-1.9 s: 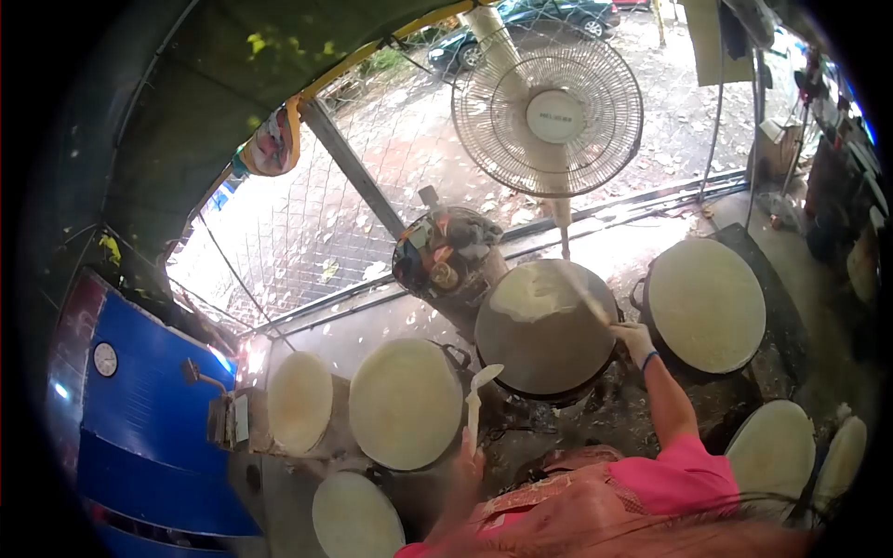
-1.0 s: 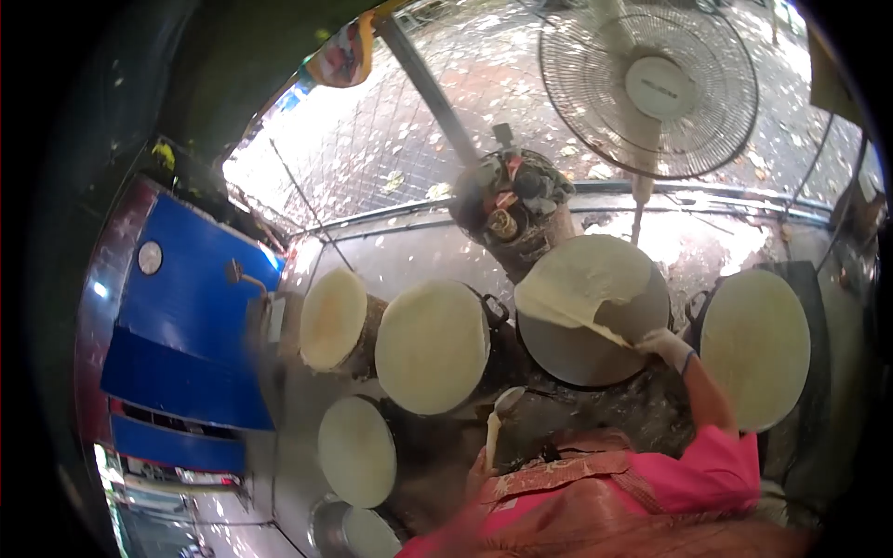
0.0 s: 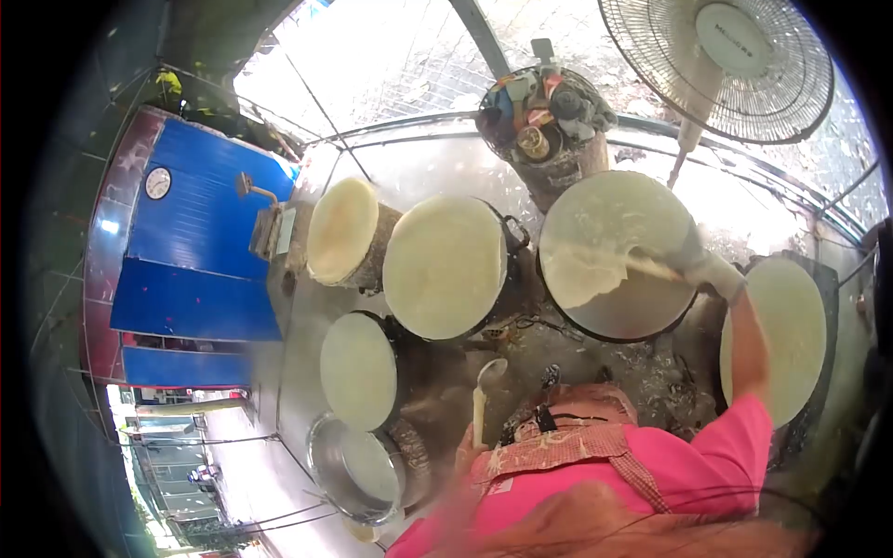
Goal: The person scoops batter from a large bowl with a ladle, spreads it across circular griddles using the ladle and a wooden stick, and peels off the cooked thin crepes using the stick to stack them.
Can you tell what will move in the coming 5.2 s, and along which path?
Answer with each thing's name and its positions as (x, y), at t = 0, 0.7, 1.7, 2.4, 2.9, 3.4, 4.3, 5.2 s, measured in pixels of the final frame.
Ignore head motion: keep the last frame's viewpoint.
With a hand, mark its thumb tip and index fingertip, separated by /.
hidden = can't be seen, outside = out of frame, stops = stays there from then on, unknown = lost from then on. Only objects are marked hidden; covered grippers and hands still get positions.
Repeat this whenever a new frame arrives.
long-handled ladle: (480, 402) (442, 400) (454, 421) (495, 399) (471, 384) (506, 329) (530, 429) (560, 466)
flat wooden stick: (653, 268) (573, 363) (648, 344) (668, 295) (652, 306) (660, 330) (615, 409) (738, 498)
left hand: (486, 446)/(475, 422) (434, 443)/(432, 417) (436, 457)/(445, 456) (485, 396)/(480, 409) (490, 378)/(481, 391) (500, 353)/(484, 366) (507, 438)/(527, 440) (535, 464)/(540, 474)
right hand: (688, 282)/(685, 282) (571, 394)/(581, 386) (639, 384)/(645, 383) (664, 323)/(667, 315) (656, 369)/(656, 362) (663, 366)/(666, 368) (582, 471)/(603, 471) (686, 541)/(686, 541)

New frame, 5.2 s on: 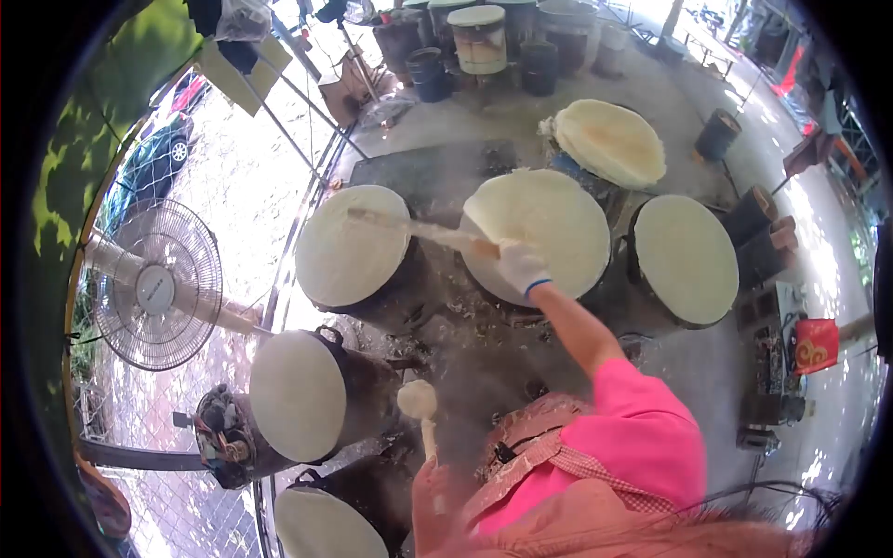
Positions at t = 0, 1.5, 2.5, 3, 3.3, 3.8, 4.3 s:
long-handled ladle: (427, 435) (502, 403) outside outside outside outside outside
flat wooden stick: (433, 233) (592, 106) (400, 524) (256, 503) (271, 523) outside outside
thin cooked crepe: (539, 226) (603, 143) hidden hidden hidden hidden hidden
thin cooked crepe: (328, 526) (328, 526) (328, 526) (328, 526) (328, 526) outside outside
left hand: (432, 459)/(439, 453) (548, 433)/(527, 421) outside (510, 555)/(515, 551) outside/(549, 557) outside outside
right hand: (500, 256)/(505, 254) (608, 140)/(612, 134) (390, 473)/(379, 466) (290, 499)/(295, 491) (304, 499)/(304, 492) outside outside

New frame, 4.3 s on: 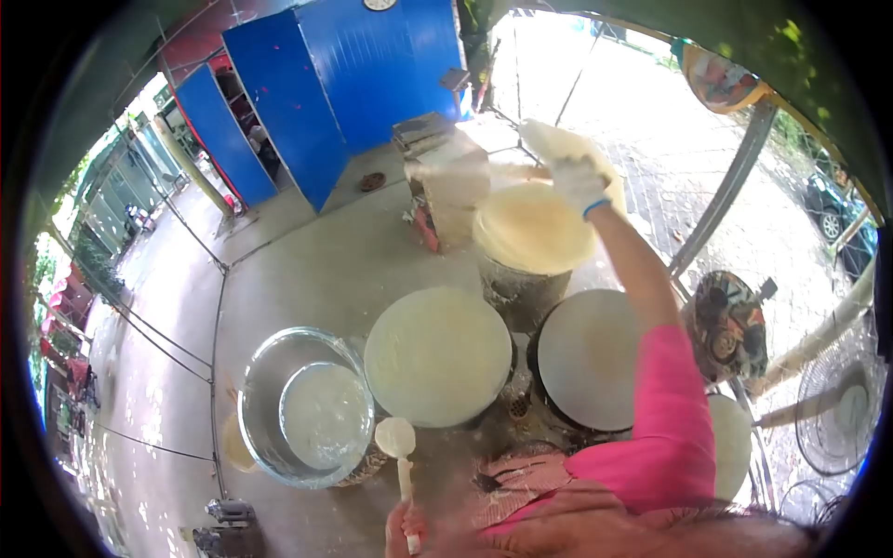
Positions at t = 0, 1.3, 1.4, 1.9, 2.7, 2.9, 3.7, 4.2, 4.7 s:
long-handled ladle: (403, 474) (300, 463) (305, 462) (290, 451) (218, 435) (269, 427) (619, 348) (610, 283) (504, 387)
flat wooden stick: (513, 170) (322, 437) (312, 433) (330, 452) (312, 450) (356, 445) (651, 393) (663, 376) (626, 372)
thin cooked crepe: (579, 160) (535, 226) stops
left hand: (405, 493)/(414, 486) (310, 470)/(313, 475) (312, 465)/(314, 471) (294, 459)/(295, 470) (217, 452)/(214, 467) (266, 447)/(267, 460) (605, 376)/(605, 351) (592, 325)/(595, 293) (476, 426)/(483, 400)
right hand: (559, 176)/(563, 172) (345, 423)/(350, 416) (337, 424)/(346, 416) (357, 473)/(371, 468) (355, 490)/(372, 482) (396, 505)/(407, 494) (642, 461)/(646, 461) (645, 419)/(643, 418) (623, 406)/(626, 406)

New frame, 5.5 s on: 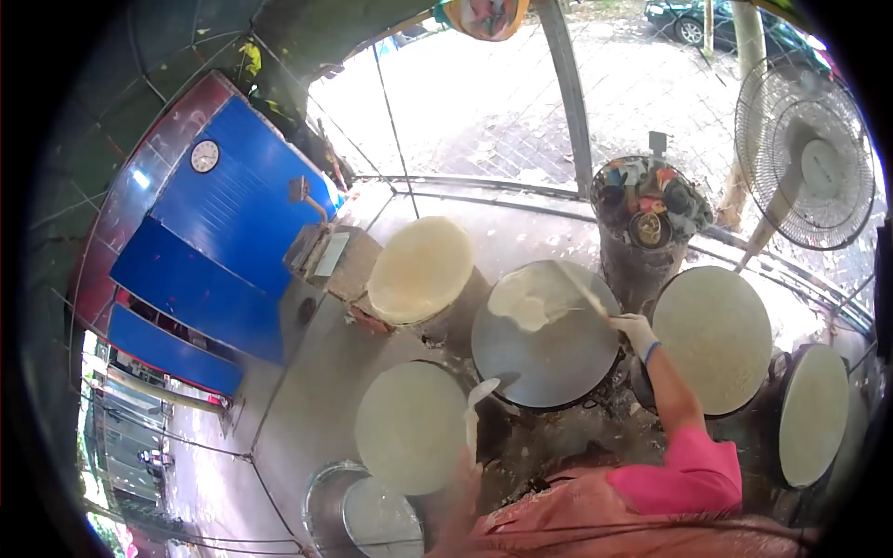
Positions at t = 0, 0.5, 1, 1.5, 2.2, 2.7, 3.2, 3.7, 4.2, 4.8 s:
long-handled ladle: (472, 421) (467, 424) (471, 465) (478, 485) (444, 509) (407, 544) (421, 537) (457, 511) (492, 489) (461, 490)
flat wooden stick: (586, 292) (534, 317) (548, 349) (558, 356) (616, 392) (564, 422) (544, 418) (578, 413) (606, 318) (592, 351)
left hand: (480, 465)/(464, 447) (482, 484)/(468, 467) (494, 503)/(479, 487) (501, 525)/(483, 511) (447, 549)/(448, 531) outside outside (447, 548)/(460, 533) (489, 521)/(496, 507) (456, 521)/(463, 509)
right hand: (609, 322)/(610, 327) (589, 330)/(591, 331) (603, 346)/(606, 348) (620, 341)/(616, 338) (661, 452)/(658, 446) (571, 466)/(578, 462) (546, 441)/(553, 434) (598, 443)/(604, 440) (627, 363)/(631, 361) (604, 397)/(603, 392)

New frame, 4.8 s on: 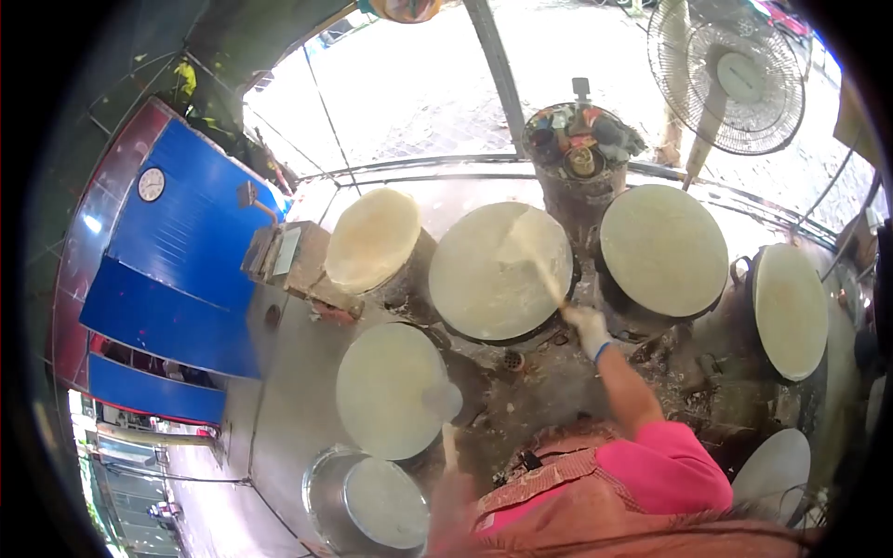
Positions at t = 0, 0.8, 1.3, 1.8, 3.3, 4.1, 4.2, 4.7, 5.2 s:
long-handled ladle: (448, 432) (447, 332) (462, 369) (402, 507) outside (604, 520) (679, 520) (777, 494) (813, 462)
flat wooden stick: (546, 273) (555, 278) (530, 314) (414, 387) (243, 516) (634, 540) (678, 544) outside (771, 526)
left hand: (451, 467)/(454, 453) (456, 347)/(453, 362) (474, 385)/(482, 406) (414, 528)/(421, 510) outside (596, 519)/(595, 523) (668, 521)/(667, 527) (765, 502)/(788, 486) (780, 469)/(803, 458)
right hand: (568, 315)/(567, 312) (595, 301)/(601, 302) (581, 347)/(584, 338) (486, 402)/(485, 398) (321, 543)/(319, 530) outside outside outside (740, 544)/(741, 541)

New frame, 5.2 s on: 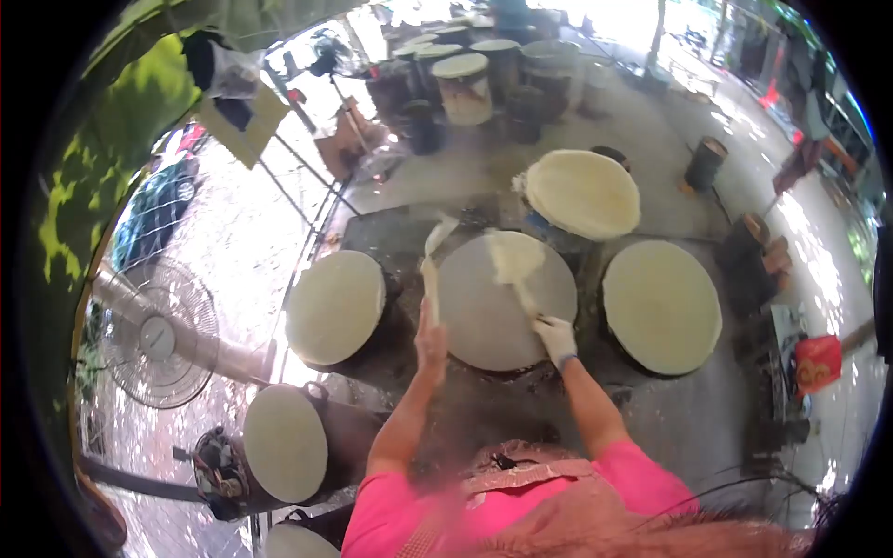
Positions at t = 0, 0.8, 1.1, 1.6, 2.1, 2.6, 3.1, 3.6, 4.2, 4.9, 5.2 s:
long-handled ladle: (431, 279) (436, 374) (439, 370) (433, 392) (433, 434) (439, 461) (437, 477) (413, 490) (376, 516) (411, 465) (452, 454)
flat wooden stick: (519, 286) (525, 297) (515, 305) (531, 277) (488, 255) (473, 282) (475, 316) (530, 377) (506, 389) (527, 380) (537, 370)
left hand: (439, 328)/(424, 301) (440, 418)/(425, 392) (449, 418)/(433, 394) (454, 432)/(430, 417) (454, 474)/(459, 470) (455, 494)/(464, 497) (450, 508)/(459, 510) (412, 513)/(413, 523) (380, 549)/(384, 521) (410, 485)/(418, 472) (448, 478)/(459, 468)
right hand: (539, 323)/(539, 319) (560, 321)/(557, 324) (558, 319)/(557, 322) (565, 285)/(566, 291) (543, 276)/(543, 276) (530, 275)/(524, 276) (537, 289)/(537, 290) (559, 418)/(560, 413) (532, 417)/(535, 412) (558, 402)/(563, 400) (572, 402)/(577, 400)

